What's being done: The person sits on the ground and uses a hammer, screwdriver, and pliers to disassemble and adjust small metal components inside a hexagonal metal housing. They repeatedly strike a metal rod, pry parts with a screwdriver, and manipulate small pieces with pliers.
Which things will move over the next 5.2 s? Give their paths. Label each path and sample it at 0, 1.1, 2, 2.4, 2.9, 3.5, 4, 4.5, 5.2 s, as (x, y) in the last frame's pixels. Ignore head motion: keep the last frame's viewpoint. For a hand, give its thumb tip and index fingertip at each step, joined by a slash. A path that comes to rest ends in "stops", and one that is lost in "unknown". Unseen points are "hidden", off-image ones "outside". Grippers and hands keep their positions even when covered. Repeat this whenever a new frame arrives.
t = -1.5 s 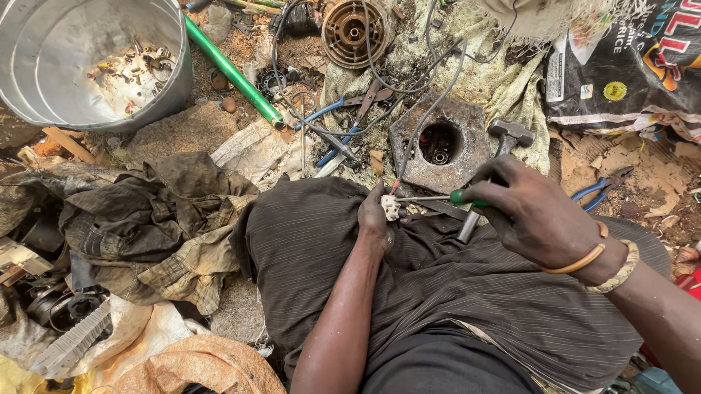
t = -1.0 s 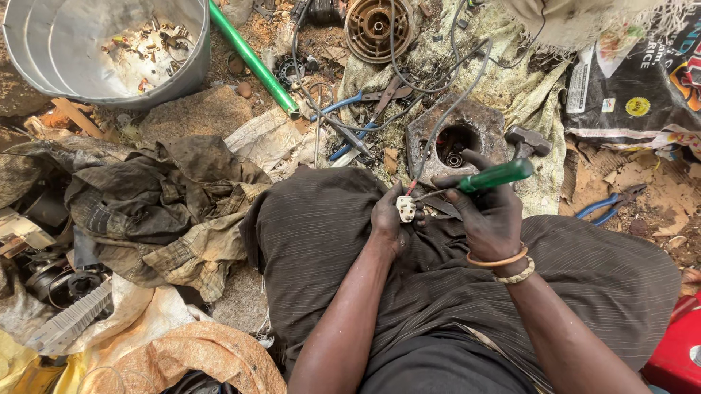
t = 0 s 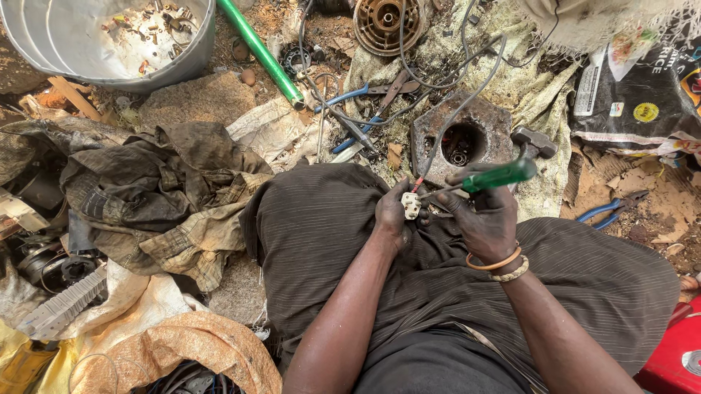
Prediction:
green-handled screwdriver: (478, 182) (476, 183) (429, 180) (448, 183) (448, 180) (463, 184) (433, 136) (470, 171) (516, 224)
white electrical connector with grey cable: (411, 205) (411, 206) (424, 207) (427, 206) (427, 207) (423, 209) (427, 203) (432, 197) (418, 214)
left hand: (402, 177)/(419, 190) (403, 177)/(422, 191) (421, 181)/(429, 188) (422, 181)/(423, 195) (423, 182)/(422, 197) (422, 182)/(429, 194) (434, 175)/(435, 189) (428, 169)/(439, 172) (419, 191)/(428, 184)
right hand: (445, 195)/(454, 182) (436, 198)/(441, 187) (429, 207)/(431, 201) (428, 205)/(430, 206) (428, 209)/(430, 205) (457, 201)/(452, 204) (411, 144)/(401, 155) (478, 177)/(463, 163) (518, 229)/(568, 215)

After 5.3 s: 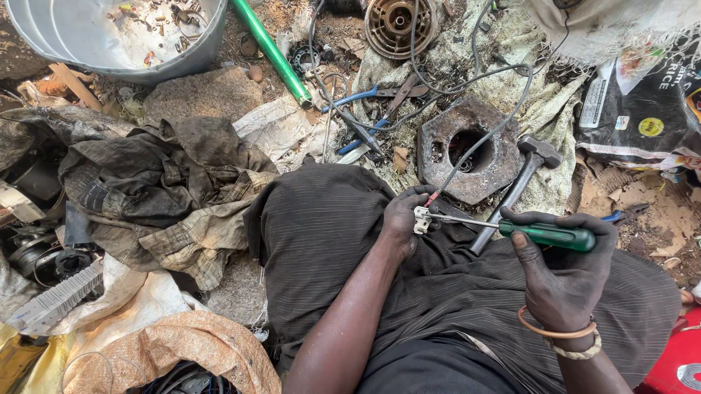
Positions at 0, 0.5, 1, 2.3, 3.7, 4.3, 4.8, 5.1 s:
green-handled screwdriver: (515, 230) (521, 226) (509, 235) (482, 208) (474, 187) (473, 173) (482, 169) (476, 176)
white electrical connector with grey cable: (422, 220) (422, 217) (420, 215) (410, 209) (413, 205) stops
left hand: (424, 196)/(434, 189) (423, 193)/(434, 186) (422, 194)/(431, 185) (413, 192)/(422, 186) (412, 185)/(423, 177) stops
right hand: (517, 235)/(568, 221) (531, 229)/(578, 223) (524, 255)/(522, 230) (488, 221)/(504, 221) (485, 207)/(474, 184) (448, 190)/(455, 164) (433, 195)/(444, 174) (437, 193)/(444, 165)

